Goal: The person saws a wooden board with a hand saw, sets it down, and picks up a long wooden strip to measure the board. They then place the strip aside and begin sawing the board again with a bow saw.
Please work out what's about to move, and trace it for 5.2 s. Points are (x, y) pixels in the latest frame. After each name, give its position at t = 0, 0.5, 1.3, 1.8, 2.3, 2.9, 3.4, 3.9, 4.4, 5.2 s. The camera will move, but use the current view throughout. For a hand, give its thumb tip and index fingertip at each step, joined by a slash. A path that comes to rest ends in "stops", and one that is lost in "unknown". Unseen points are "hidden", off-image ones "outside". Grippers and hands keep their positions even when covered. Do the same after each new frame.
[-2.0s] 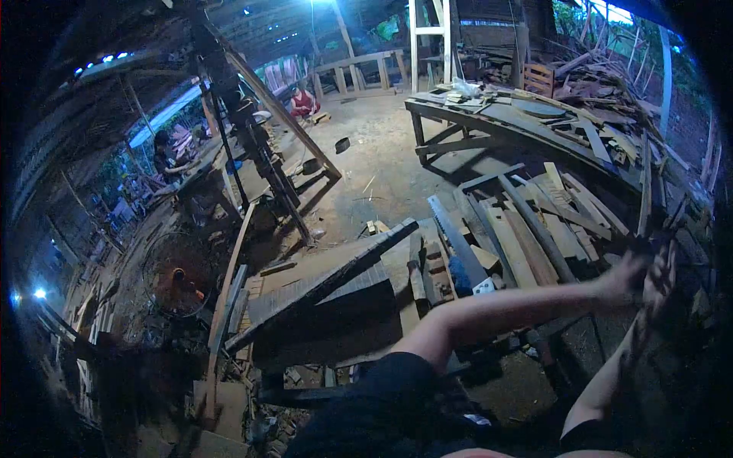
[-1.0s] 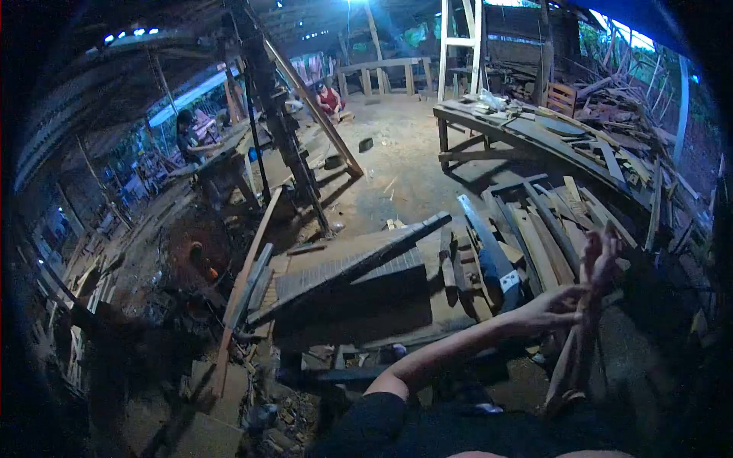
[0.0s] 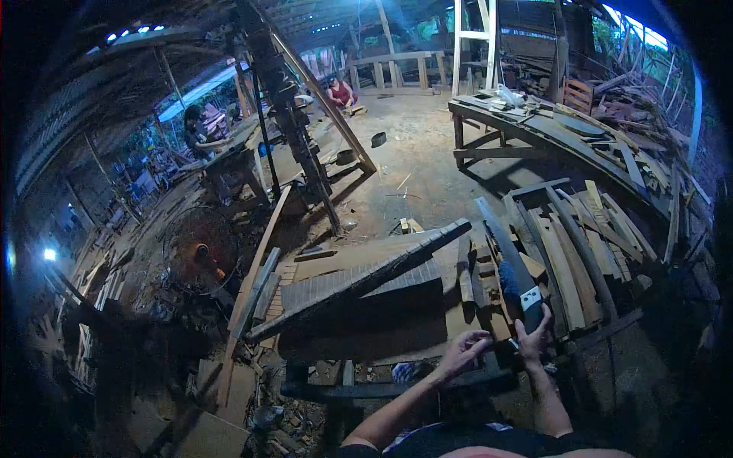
hand saw: (514, 263) (514, 272) (531, 260) (440, 281) (434, 284) (422, 266) (425, 271) (431, 278) (438, 297) (425, 274)
left hand: (485, 343)/(488, 334) (430, 295)/(429, 294) (399, 279)/(397, 275) (396, 249)/(390, 255) (393, 249)/(388, 257) (393, 254)/(391, 259) (392, 250)/(390, 255) (392, 249)/(390, 257) (394, 256)/(391, 261) (394, 257)/(392, 263)
right hand: (516, 323)/(542, 303) (531, 316)/(539, 306) (527, 325)/(528, 330) (471, 342)/(474, 333) (461, 342)/(466, 329) (455, 321)/(455, 301) (455, 332)/(458, 320) (466, 337)/(467, 327) (468, 360)/(472, 337) (464, 345)/(468, 319)

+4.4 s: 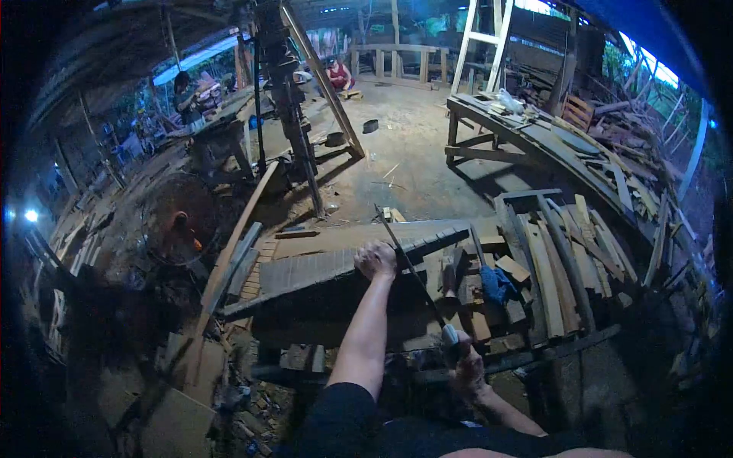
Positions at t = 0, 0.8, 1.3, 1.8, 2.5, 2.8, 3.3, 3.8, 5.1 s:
hand saw: (424, 290) (414, 264) (412, 265) (424, 278) (420, 269) (436, 287) (408, 246) (447, 267) (407, 264)
long dark wooden board: (348, 269) (351, 267) (348, 270) (350, 268) (346, 266) (352, 261) (358, 255) (354, 257) (350, 259)
right hand: (449, 357)/(456, 334) (446, 342)/(453, 315) (439, 332)/(443, 303) (449, 333)/(455, 309) (439, 325)/(445, 300) (459, 342)/(464, 316) (424, 301)/(422, 274) (466, 334)/(480, 305) (430, 335)/(436, 302)

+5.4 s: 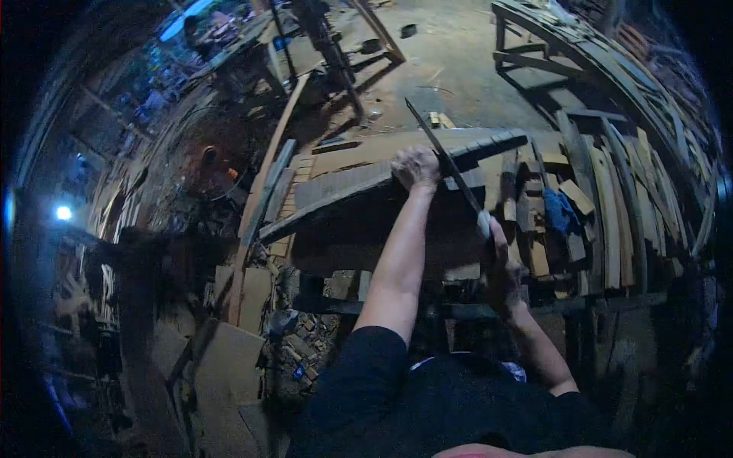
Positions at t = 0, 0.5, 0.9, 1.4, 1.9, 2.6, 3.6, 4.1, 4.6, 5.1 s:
hand saw: (456, 174) (443, 157) (451, 166) (459, 163) (463, 170) (482, 197) (513, 224) (533, 195) (518, 195) (488, 199)
long dark wooden board: (392, 179) (389, 180) (388, 178) (396, 173) (400, 167) (395, 167) (402, 165) (403, 175) (396, 173) (398, 177)
left hand: (423, 151)/(419, 156) (426, 152)/(421, 155) (424, 154)/(419, 158) (418, 149)/(414, 159) (420, 149)/(415, 155) (416, 152)/(410, 156) (422, 148)/(415, 153) (399, 173)/(384, 163) (396, 179)/(391, 167) (415, 170)/(405, 164)
right hand: (473, 261)/(474, 223) (479, 244)/(487, 212) (481, 244)/(488, 214) (479, 246)/(491, 206) (483, 256)/(492, 219) (494, 270)/(505, 237) (531, 306)/(551, 283) (554, 303)/(563, 288) (547, 304)/(554, 293) (519, 293)/(526, 278)

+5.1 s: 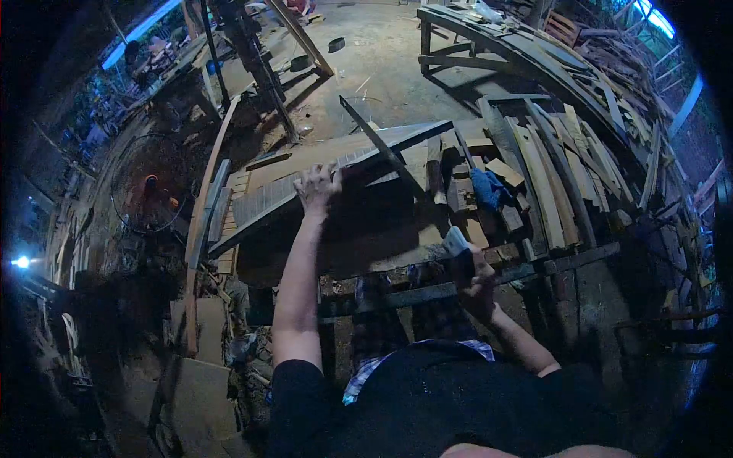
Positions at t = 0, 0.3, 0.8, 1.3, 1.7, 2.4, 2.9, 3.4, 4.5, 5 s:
hand saw: (412, 183) (391, 175) (378, 171) (381, 177) (390, 188) (383, 181) (396, 195) (397, 205) (381, 169) (384, 179)
right hand: (460, 265)/(463, 250) (429, 267)/(432, 260) (417, 247)/(417, 217) (419, 247)/(419, 225) (424, 250)/(428, 241) (414, 237)/(419, 227) (425, 252)/(429, 237) (428, 264)/(434, 250) (411, 229)/(415, 211) (417, 236)/(419, 223)

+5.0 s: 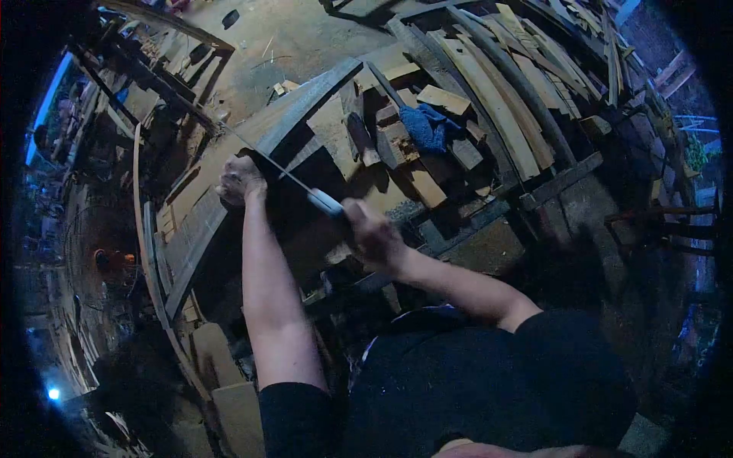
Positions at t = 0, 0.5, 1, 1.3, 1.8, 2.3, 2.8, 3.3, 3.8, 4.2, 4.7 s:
hand saw: (286, 173) (299, 184) (327, 118) (316, 153) (281, 170) (267, 162) (260, 154) (266, 161) (277, 165) (264, 155) (275, 166)
left hand: (239, 161)/(238, 163) (238, 158)/(240, 162) (241, 145)/(241, 154) (243, 146)/(242, 155) (244, 151)/(245, 159) (240, 155)/(244, 162) (241, 153)/(243, 159) (243, 152)/(242, 158) (241, 149)/(241, 160) (246, 161)/(239, 158) (242, 151)/(241, 157)
right hand: (352, 225)/(348, 211) (358, 231)/(357, 222) (415, 233)/(424, 211) (384, 220)/(392, 199) (345, 233)/(347, 196) (320, 215)/(316, 188) (316, 214)/(313, 183) (325, 216)/(319, 188) (336, 225)/(333, 201) (315, 207)/(312, 186) (326, 224)/(323, 199)

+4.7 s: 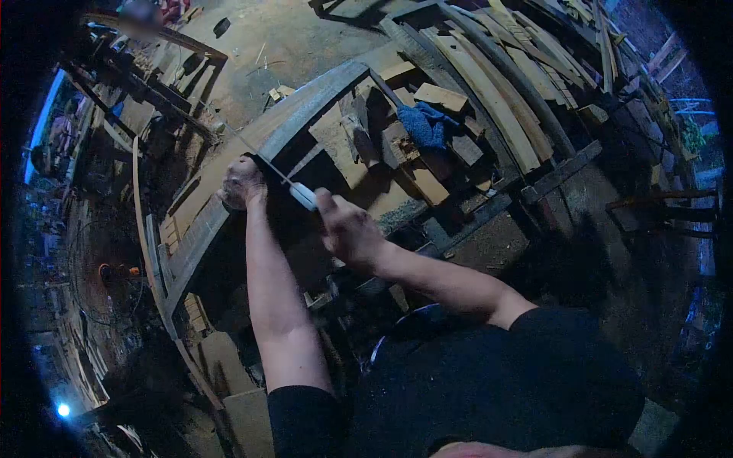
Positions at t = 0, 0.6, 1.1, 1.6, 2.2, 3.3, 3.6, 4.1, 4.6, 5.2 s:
hand saw: (277, 172) (301, 189) (298, 186) (274, 165) (261, 158) (295, 179) (289, 175) (305, 185) (321, 193) (381, 113)
long dark wooden board: (245, 177) (244, 180) (245, 179) (243, 180) (242, 181) (246, 183) (242, 182) (244, 183) (244, 184) (231, 201)
right hand: (330, 227)/(327, 203) (354, 248)/(352, 218) (352, 234)/(347, 210) (338, 222)/(332, 196) (332, 212)/(323, 187) (360, 237)/(357, 210) (360, 231)/(354, 208) (370, 242)/(366, 217) (395, 254)/(396, 235) (480, 233)/(487, 214)

